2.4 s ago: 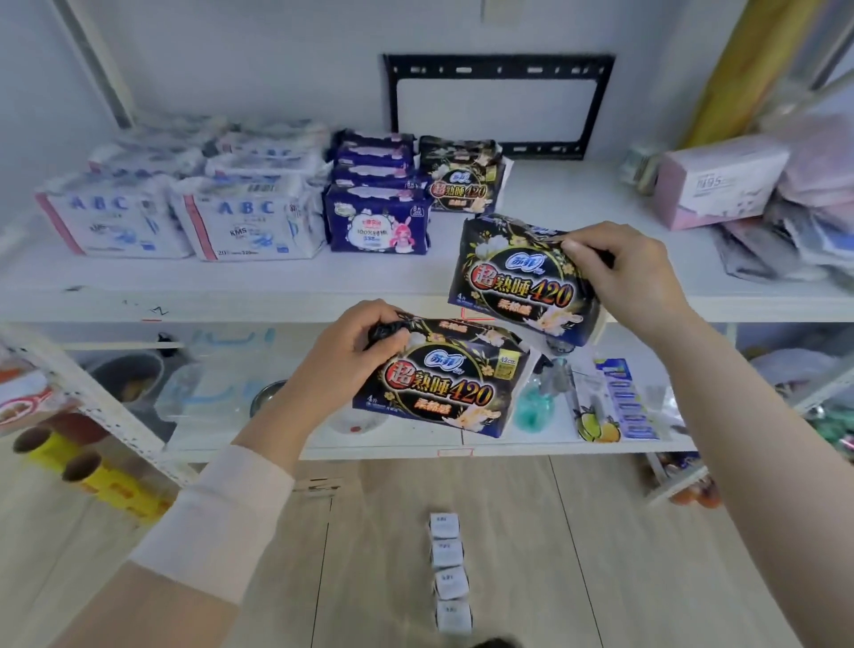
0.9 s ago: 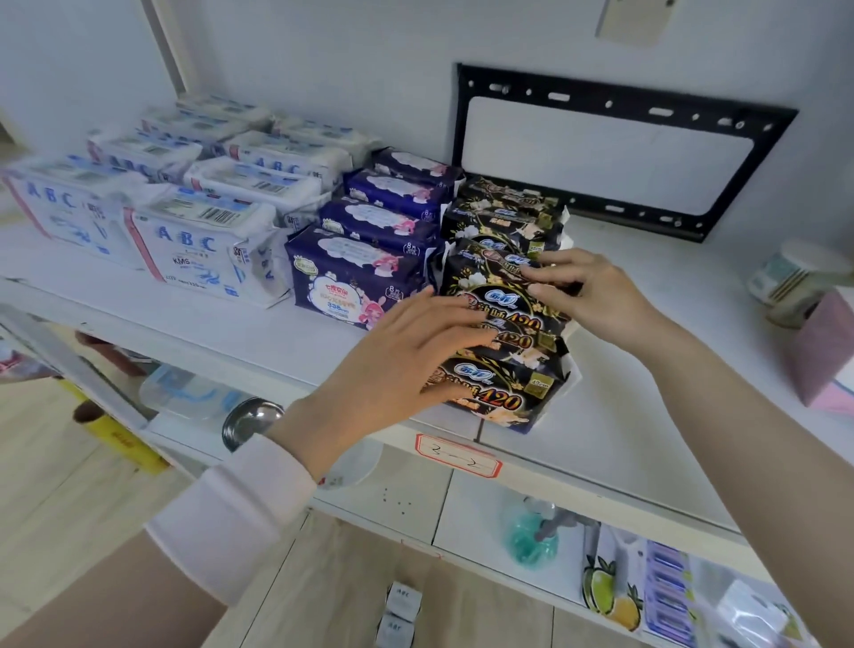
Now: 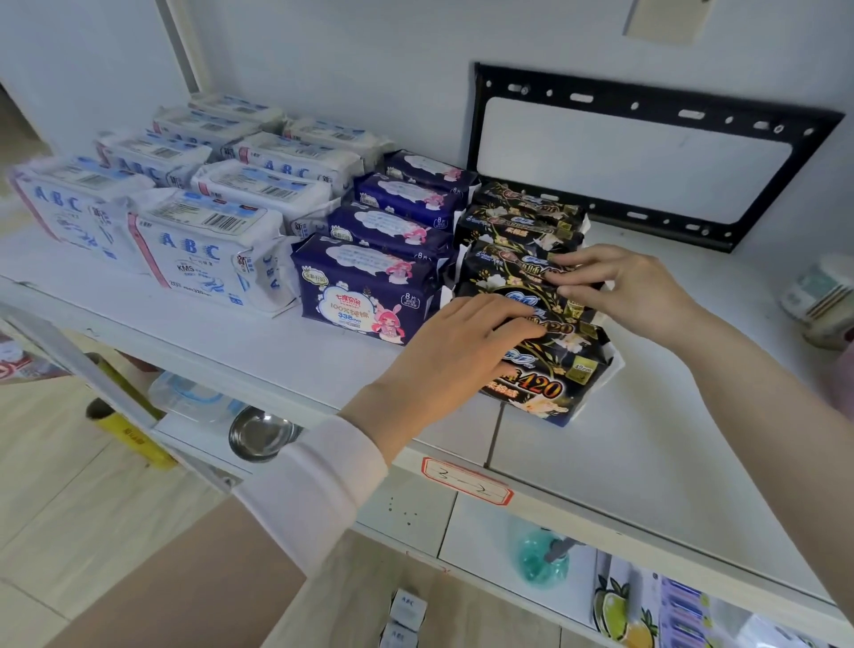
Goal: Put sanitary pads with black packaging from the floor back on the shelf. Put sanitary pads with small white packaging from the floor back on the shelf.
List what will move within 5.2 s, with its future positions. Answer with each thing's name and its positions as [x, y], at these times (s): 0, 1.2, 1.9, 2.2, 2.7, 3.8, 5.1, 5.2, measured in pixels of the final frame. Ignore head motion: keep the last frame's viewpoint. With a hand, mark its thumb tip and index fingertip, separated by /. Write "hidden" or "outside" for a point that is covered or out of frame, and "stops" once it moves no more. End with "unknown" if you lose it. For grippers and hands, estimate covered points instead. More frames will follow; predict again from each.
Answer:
black sanitary pad pack: [540, 371] [515, 354] [493, 351] stops
black sanitary pad pack: [523, 290] [507, 285] [503, 289] [515, 287] stops
left hand: [504, 375]/[532, 327] [482, 363]/[507, 313] [432, 374]/[442, 310] [312, 477]/[329, 412] outside outside outside outside
right hand: [557, 289]/[546, 273] [538, 270]/[525, 269] [532, 319]/[543, 287] [416, 477]/[445, 425] outside outside outside outside

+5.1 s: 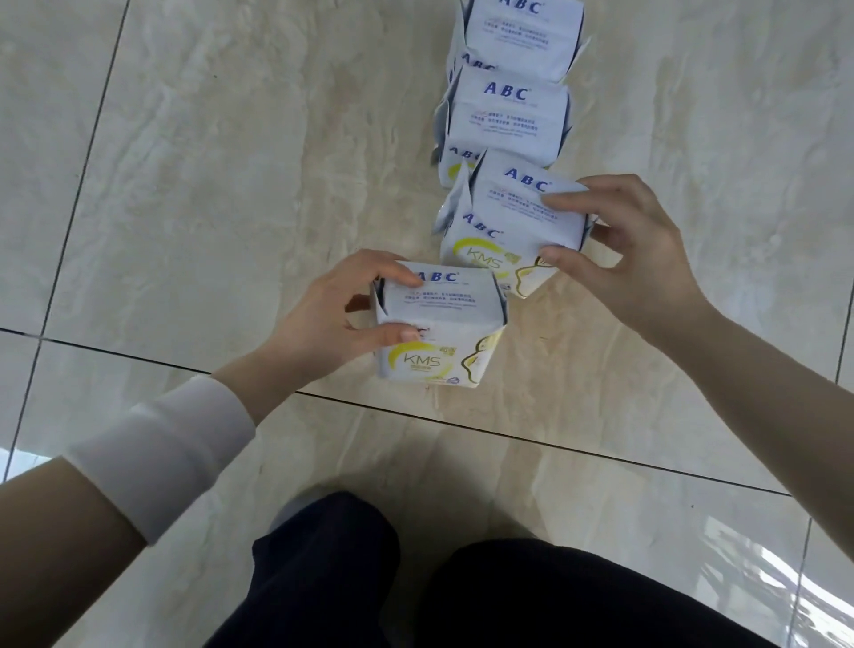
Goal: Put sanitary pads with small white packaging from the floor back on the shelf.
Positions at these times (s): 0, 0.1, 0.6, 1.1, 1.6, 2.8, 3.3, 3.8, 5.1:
right hand: [545, 245]/[553, 195] [562, 235]/[564, 190] unknown

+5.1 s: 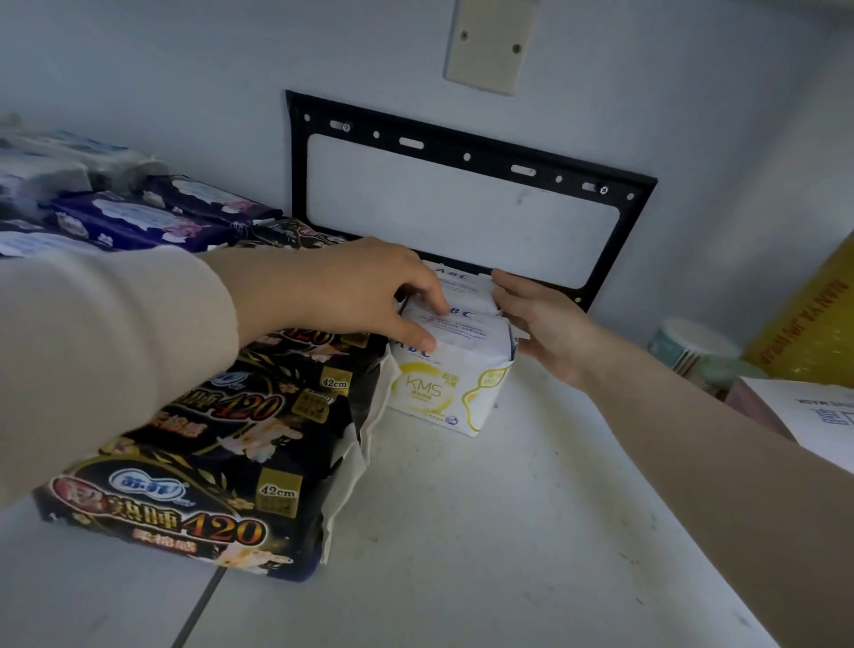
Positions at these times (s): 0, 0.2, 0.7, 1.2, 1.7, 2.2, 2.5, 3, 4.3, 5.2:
left hand: [439, 343]/[459, 309] [447, 328]/[458, 297] [380, 380]/[401, 297] unknown
right hand: [487, 291]/[486, 273] [502, 276]/[513, 260] [532, 341]/[566, 269] unknown

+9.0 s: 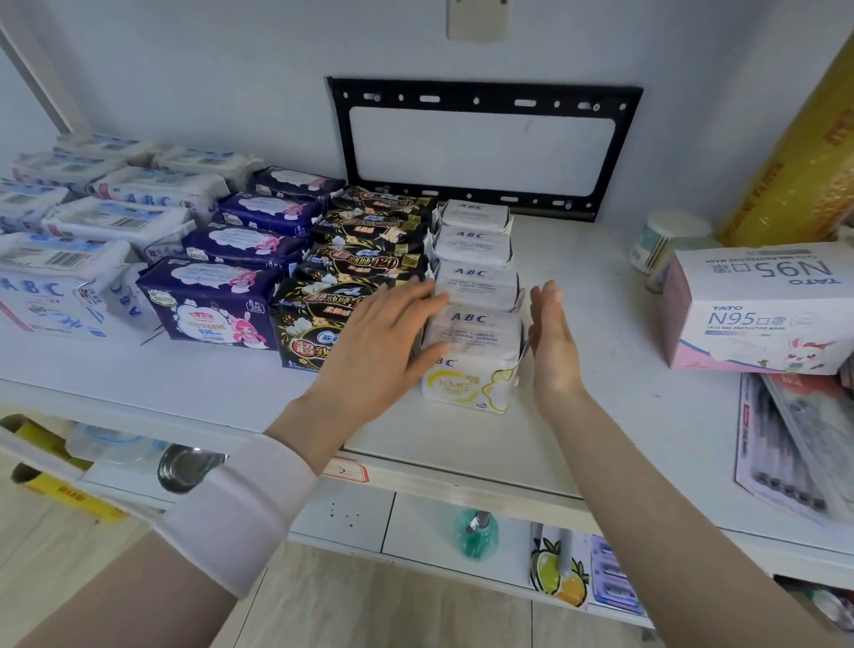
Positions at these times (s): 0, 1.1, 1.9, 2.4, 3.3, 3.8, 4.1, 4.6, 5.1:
small white ABC pad pack: [472, 355] [439, 345] stops
left hand: [447, 342]/[439, 297] [375, 294]/[377, 262] [393, 208]/[397, 180] [400, 217]/[403, 195] [360, 302]/[376, 254] [348, 308]/[381, 261] [343, 304]/[379, 259] [338, 305]/[376, 259] [372, 237]/[374, 201]
right hand: [546, 285]/[531, 279] [525, 296]/[497, 289] [521, 207]/[492, 229] [516, 201]/[479, 216] [542, 251]/[527, 282] [528, 271]/[476, 265] [523, 272]/[473, 267] [502, 272]/[478, 270] [524, 230]/[504, 245]

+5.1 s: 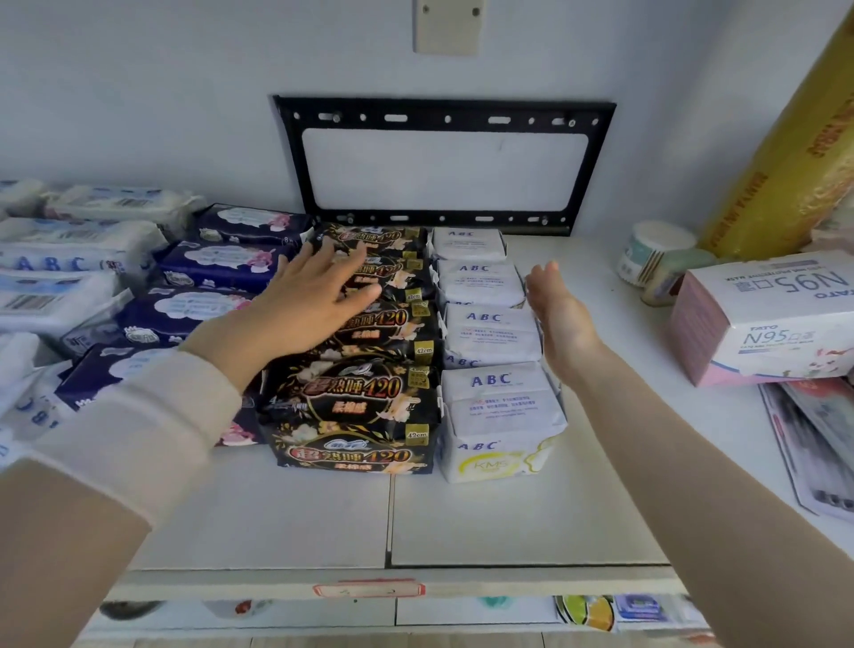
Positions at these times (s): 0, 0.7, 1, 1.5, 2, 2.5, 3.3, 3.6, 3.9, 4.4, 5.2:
black sanitary pad pack: [352, 425] [352, 425] [352, 425] [352, 425] [352, 425] [350, 429] [363, 423] [360, 421] [376, 416] stops
black sanitary pad pack: [374, 330] [374, 330] [374, 330] [374, 330] [374, 330] [374, 330] [374, 330] [374, 330] [379, 324] [391, 323] [389, 324]
purple sanitary pad pack: [120, 377] [120, 377] [120, 377] [120, 377] [120, 377] [119, 431] [171, 431] [193, 429] [191, 420] stops
purple sanitary pad pack: [184, 313] [184, 313] [184, 313] [184, 313] [184, 313] [184, 313] [184, 313] [184, 313] [195, 330] [225, 325] [221, 335]
left hand: [379, 290]/[367, 243] [375, 250]/[372, 218] [383, 247]/[379, 234] [382, 231]/[375, 215] [209, 365]/[226, 314] [189, 406]/[216, 348] [179, 427]/[204, 374] [186, 432]/[211, 378] [185, 336]/[203, 288] [208, 338]/[233, 293] [207, 355]/[235, 309]
right hand: [540, 262]/[511, 277] [519, 216]/[510, 239] [478, 210]/[476, 240] [466, 223]/[476, 217] [264, 325]/[275, 270] [316, 454]/[315, 377] [333, 436]/[317, 372] [333, 447]/[317, 379] [336, 346]/[345, 306] [363, 354]/[348, 313] [360, 353]/[345, 313]

